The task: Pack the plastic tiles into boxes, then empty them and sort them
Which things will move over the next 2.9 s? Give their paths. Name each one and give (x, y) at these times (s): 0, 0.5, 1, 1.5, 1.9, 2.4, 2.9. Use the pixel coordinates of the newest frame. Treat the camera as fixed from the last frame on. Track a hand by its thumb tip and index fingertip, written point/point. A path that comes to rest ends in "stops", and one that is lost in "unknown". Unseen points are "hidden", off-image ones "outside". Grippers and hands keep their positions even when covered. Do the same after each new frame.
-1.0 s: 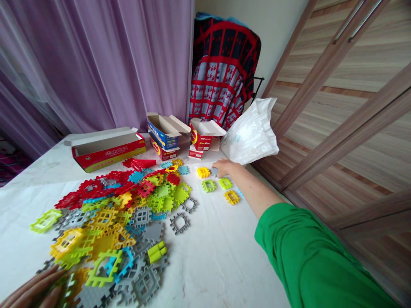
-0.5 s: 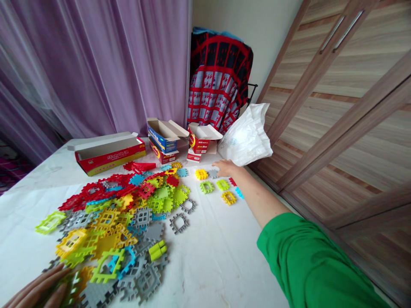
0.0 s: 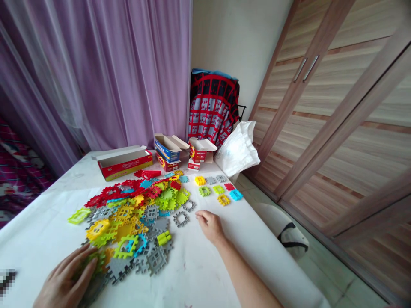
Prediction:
lime green open-frame plastic tile: (126, 247) (126, 247) (148, 238) (168, 230) (176, 228) (179, 227) (202, 213)
right hand: (200, 216)/(194, 215) (197, 224)/(191, 221) (191, 231)/(185, 229) (192, 229)/(187, 227) (186, 235)/(185, 223) (183, 236)/(182, 220) (203, 219)/(207, 212)

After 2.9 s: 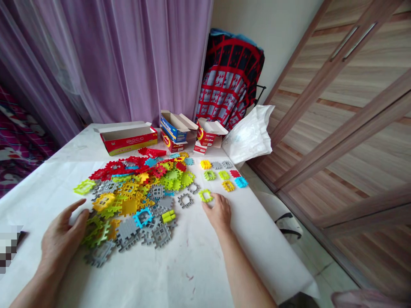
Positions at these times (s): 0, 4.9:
lime green open-frame plastic tile: (206, 196) (210, 176)
right hand: (206, 202)/(211, 195) (235, 179)/(229, 173)

